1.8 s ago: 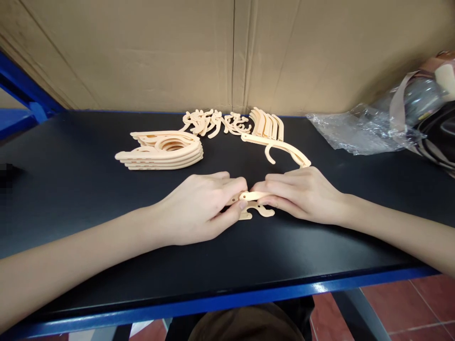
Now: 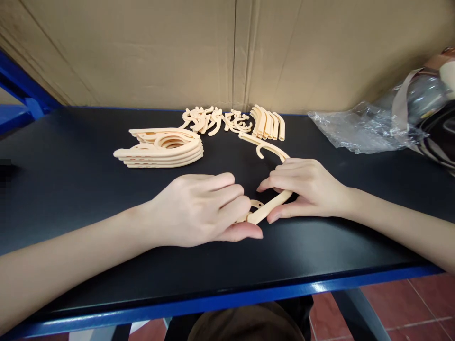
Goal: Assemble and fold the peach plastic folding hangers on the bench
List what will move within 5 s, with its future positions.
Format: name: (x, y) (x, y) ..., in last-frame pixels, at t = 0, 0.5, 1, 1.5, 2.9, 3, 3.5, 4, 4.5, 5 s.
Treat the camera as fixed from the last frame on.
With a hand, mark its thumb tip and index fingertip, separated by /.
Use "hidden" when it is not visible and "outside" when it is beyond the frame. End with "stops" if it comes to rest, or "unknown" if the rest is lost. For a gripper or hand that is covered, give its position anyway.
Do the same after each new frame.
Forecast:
peach folding hanger body: (280, 169) (290, 158) (281, 170) (272, 168) (256, 172) (255, 171) (254, 167) (260, 172) (246, 184) (239, 192)
flat peach hanger extension arm: (238, 219) (235, 174) (237, 187) (250, 191) (235, 192) (234, 189) (235, 180) (235, 172) (235, 164) (236, 168)
left hand: (257, 231)/(229, 216) (261, 214)/(249, 200) (263, 204)/(242, 190) (250, 212)/(264, 188) (236, 196)/(268, 166) (233, 195)/(266, 163) (228, 182)/(247, 176) (223, 175)/(239, 177) (235, 177)/(235, 177) (233, 177)/(237, 182)
right hand: (266, 224)/(264, 194) (265, 219)/(268, 189) (266, 194)/(260, 189) (270, 194)/(253, 194) (261, 193)/(256, 169) (260, 192)/(255, 168) (262, 187)/(254, 165) (257, 197)/(257, 162) (262, 207)/(251, 182) (265, 219)/(253, 195)

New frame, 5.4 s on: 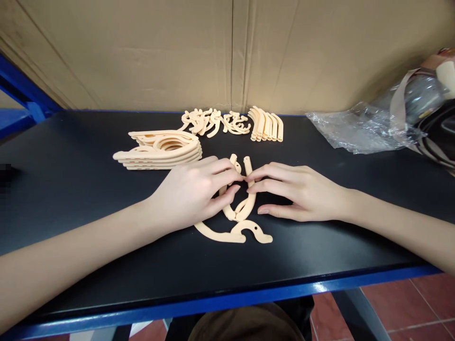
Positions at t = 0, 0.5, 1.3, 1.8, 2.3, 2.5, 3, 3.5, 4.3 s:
peach folding hanger body: (237, 193) (238, 193) (240, 192) (240, 191) (235, 191) (234, 190) (231, 188) (232, 186) (228, 184)
flat peach hanger extension arm: (235, 169) (236, 169) (238, 166) (235, 164) (233, 163) (232, 163) (230, 161) (226, 163) (230, 162)
flat peach hanger extension arm: (230, 237) (230, 237) (230, 237) (230, 237) (230, 237) (230, 237) (266, 241) (293, 202) (290, 171)
left hand: (236, 184)/(240, 182) (238, 186)/(242, 183) (238, 185)/(242, 178) (239, 184)/(239, 174) (242, 190)/(235, 172) (239, 186)/(235, 172) (238, 185)/(234, 171) (238, 184)/(234, 151) (230, 187)/(244, 170)
right hand: (263, 212)/(252, 195) (262, 207)/(252, 194) (257, 205)/(256, 190) (259, 216)/(247, 188) (261, 208)/(249, 194) (260, 210)/(251, 201) (262, 214)/(251, 217) (278, 187)/(270, 193) (277, 173)/(280, 172)

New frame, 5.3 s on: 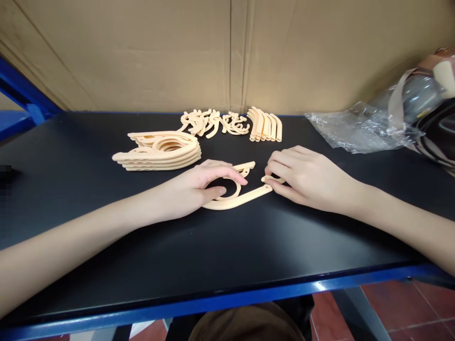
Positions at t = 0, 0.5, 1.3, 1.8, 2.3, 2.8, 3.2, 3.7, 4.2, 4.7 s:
peach folding hanger body: (227, 189) (228, 187) (215, 188) (209, 186) (206, 182) (204, 180) (208, 176) stops
flat peach hanger extension arm: (240, 170) (231, 161) (223, 161) (216, 167) (211, 163) (213, 161) (218, 165) stops
flat peach hanger extension arm: (287, 179) (285, 182) (286, 173) (290, 181) (287, 178) (286, 179) (286, 193) (285, 193) (282, 189) (285, 190)
left hand: (226, 189)/(244, 189) (232, 181)/(239, 177) (242, 200)/(242, 205) (252, 221)/(239, 217) (252, 218)/(236, 213) (250, 214)/(238, 213) (245, 203)/(234, 207) (246, 203)/(233, 207) (247, 203)/(235, 205) (249, 201)/(235, 204)
right hand: (268, 179)/(273, 179) (264, 185)/(268, 183) (268, 176)/(266, 179) (268, 197)/(269, 187) (270, 184)/(272, 187) (270, 189)/(267, 186) (266, 201)/(265, 200) (261, 204)/(263, 204) (263, 195)/(258, 194) (257, 197)/(260, 193)

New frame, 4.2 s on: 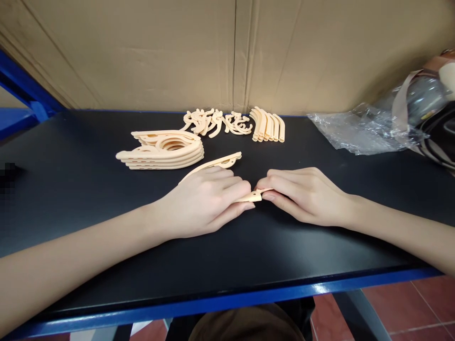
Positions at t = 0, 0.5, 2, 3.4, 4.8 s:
flat peach hanger extension arm: (286, 189) (288, 190) (294, 188) (292, 185) (293, 183)
left hand: (250, 203)/(238, 205) (253, 201)/(238, 203) (255, 199)/(240, 205) (251, 195)/(239, 200) (254, 193)/(241, 199)

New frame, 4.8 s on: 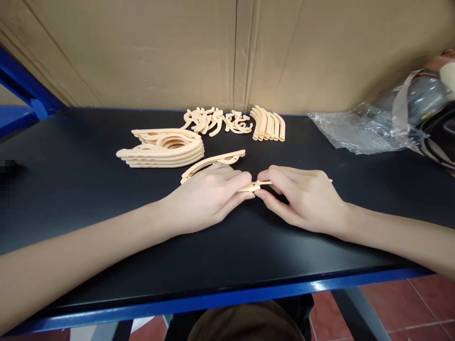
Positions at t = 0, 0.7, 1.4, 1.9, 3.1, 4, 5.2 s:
left hand: (254, 191)/(241, 198) (254, 193)/(241, 199) (254, 192)/(244, 197) (252, 191)/(257, 185) (248, 190)/(250, 191) stops

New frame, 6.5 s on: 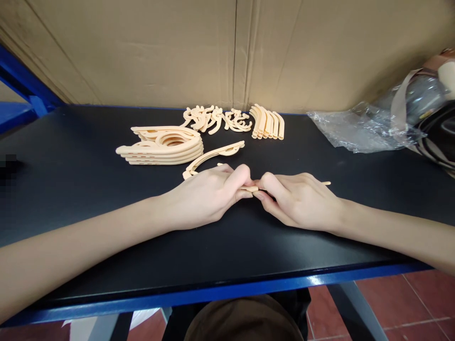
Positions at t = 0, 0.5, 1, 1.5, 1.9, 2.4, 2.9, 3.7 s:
flat peach hanger extension arm: (223, 152) (232, 163) (228, 157) (227, 156) (226, 156) (224, 155) (223, 152) (223, 150)
flat peach hanger extension arm: (292, 185) (292, 188) (294, 185) (295, 182) (293, 180) (287, 184) (284, 182) (278, 186)
right hand: (259, 192)/(264, 194) (261, 193)/(258, 193) (261, 193)/(258, 190) (260, 189)/(263, 186) (259, 191)/(261, 180) (259, 190)/(259, 186) (253, 192)/(263, 188) (255, 192)/(261, 191)

